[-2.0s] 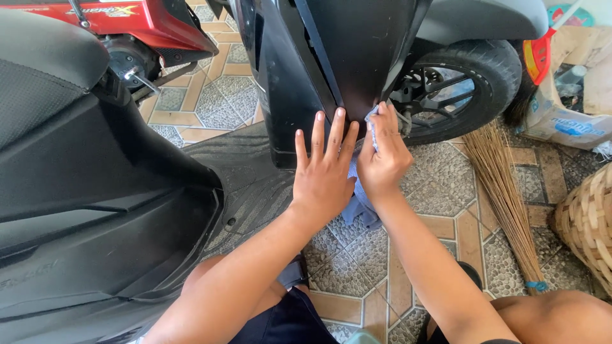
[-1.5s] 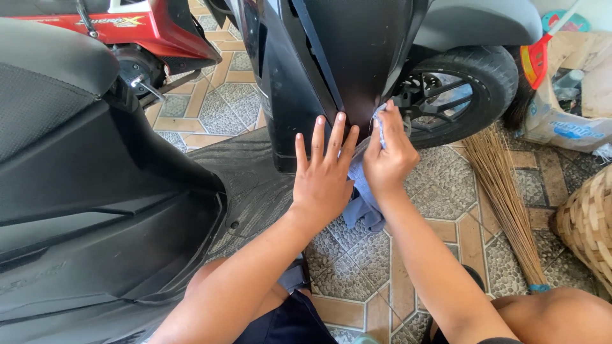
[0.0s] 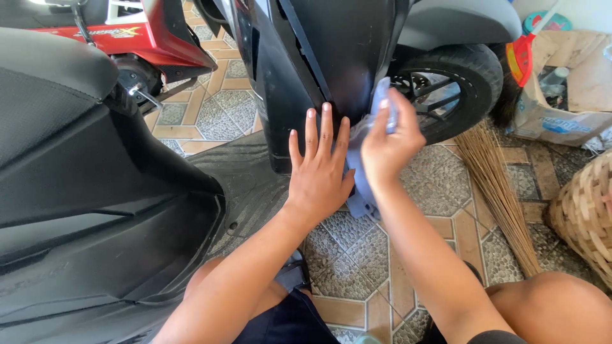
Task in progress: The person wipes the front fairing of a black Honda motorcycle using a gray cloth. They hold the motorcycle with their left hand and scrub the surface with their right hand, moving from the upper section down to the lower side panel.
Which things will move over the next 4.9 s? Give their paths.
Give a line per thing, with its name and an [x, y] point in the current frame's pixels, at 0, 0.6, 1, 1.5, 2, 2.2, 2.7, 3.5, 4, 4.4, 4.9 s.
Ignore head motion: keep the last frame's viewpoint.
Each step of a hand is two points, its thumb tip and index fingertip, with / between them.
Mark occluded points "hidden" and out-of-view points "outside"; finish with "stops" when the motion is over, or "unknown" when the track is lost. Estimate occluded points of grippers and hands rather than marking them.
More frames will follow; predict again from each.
blue-gray cloth: [361, 167] [358, 144] [356, 176] [366, 166] [358, 139] [357, 142] [362, 145] [337, 168] [333, 165] [337, 162] [335, 170]
left hand: [349, 173]/[347, 121] [327, 160]/[344, 108] [340, 156]/[345, 103] [344, 157]/[345, 105] [348, 157]/[348, 104] [348, 156]/[343, 104] [343, 156]/[342, 106] [309, 165]/[318, 121] [305, 160]/[303, 113] [306, 171]/[320, 129] [306, 180]/[328, 139]
right hand: [388, 104]/[391, 91] [350, 144]/[367, 118] [365, 113]/[379, 86] [378, 99]/[383, 73] [356, 143]/[371, 115] [352, 144]/[372, 117] [376, 92]/[396, 58] [339, 167]/[350, 147] [338, 160]/[352, 141] [337, 162]/[349, 142] [335, 170]/[343, 152]

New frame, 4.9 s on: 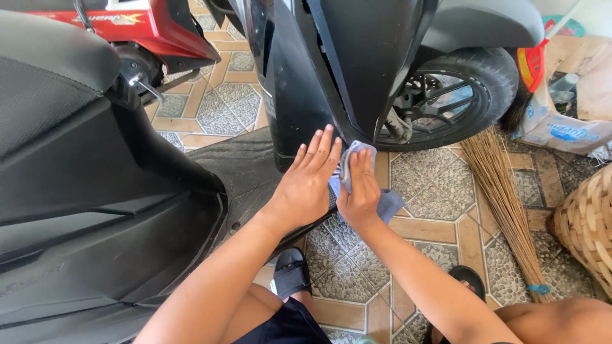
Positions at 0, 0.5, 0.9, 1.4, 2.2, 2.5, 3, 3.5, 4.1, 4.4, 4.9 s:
blue-gray cloth: [344, 174] [334, 154] [345, 159] [375, 187] [358, 204] [355, 180] [350, 203] [360, 195] [351, 214] [354, 214] [351, 195]
left hand: [314, 183]/[339, 142] [305, 173]/[313, 126] [314, 179]/[327, 136] [322, 188]/[342, 147] [327, 191]/[347, 155] [324, 193]/[342, 156] [328, 203]/[338, 168] [327, 206]/[337, 173] [330, 207]/[342, 172] [331, 211]/[342, 179] [329, 206]/[340, 172]
right hand: [344, 174]/[353, 156] [337, 153]/[340, 130] [350, 158]/[353, 140] [401, 163]/[407, 153] [368, 184]/[375, 171] [363, 167]/[372, 145] [350, 202]/[355, 185] [372, 177]/[380, 157] [354, 217]/[355, 197] [360, 211]/[364, 196] [350, 193]/[355, 174]

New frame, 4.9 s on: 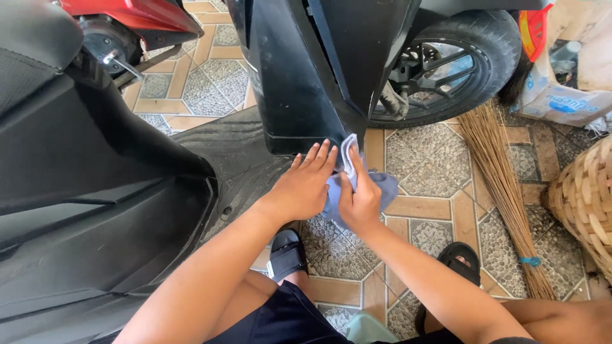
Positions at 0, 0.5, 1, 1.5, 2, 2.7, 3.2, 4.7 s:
blue-gray cloth: [346, 174] [339, 188] [353, 164] [349, 190] [348, 160] [339, 155] [327, 128] [317, 137]
left hand: [323, 186]/[334, 150] [320, 186]/[333, 150] [322, 185]/[336, 149] [326, 186]/[339, 149] [323, 185]/[339, 145] [313, 176]/[330, 129] [290, 160]/[303, 106] [254, 132]/[238, 67]
right hand: [345, 171]/[350, 152] [337, 189]/[342, 174] [361, 162]/[368, 144] [346, 190]/[356, 170] [348, 158]/[359, 136] [338, 156]/[348, 134] [328, 128]/[334, 102] [243, 19]/outside

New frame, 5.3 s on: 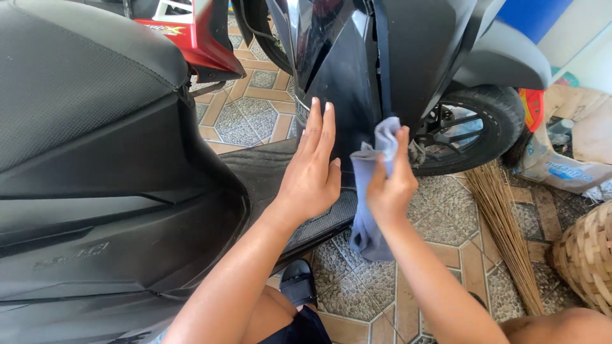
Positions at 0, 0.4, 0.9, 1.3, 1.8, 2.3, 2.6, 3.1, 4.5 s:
blue-gray cloth: [368, 186] [386, 173] [383, 182] [394, 136] [393, 139] [392, 155] [396, 137] [396, 110] [392, 120]
left hand: [332, 161]/[332, 104] [350, 163]/[359, 112] [355, 164]/[363, 112] [365, 135]/[371, 86] [359, 131]/[373, 82] [363, 134]/[373, 83] [361, 128]/[369, 76] [357, 130]/[365, 79] [357, 120]/[346, 72]
right hand: [386, 158]/[401, 135] [406, 142]/[426, 115] [375, 125]/[438, 87] [397, 79]/[457, 31] [400, 104]/[441, 65] [407, 109]/[444, 78] [411, 91]/[447, 54] [385, 85]/[415, 43] [364, 56]/[371, 12]

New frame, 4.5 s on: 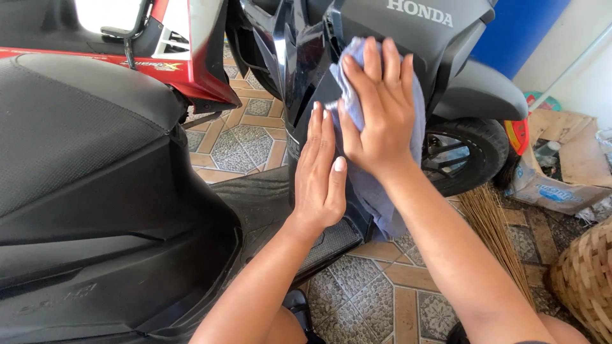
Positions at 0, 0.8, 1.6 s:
blue-gray cloth: [373, 158] [364, 168] [382, 157]
left hand: [338, 159]/[327, 115] [332, 159]/[315, 114] [336, 111]/[316, 61]
right hand: [343, 99]/[348, 61] [343, 97]/[345, 55] [362, 38]/outside

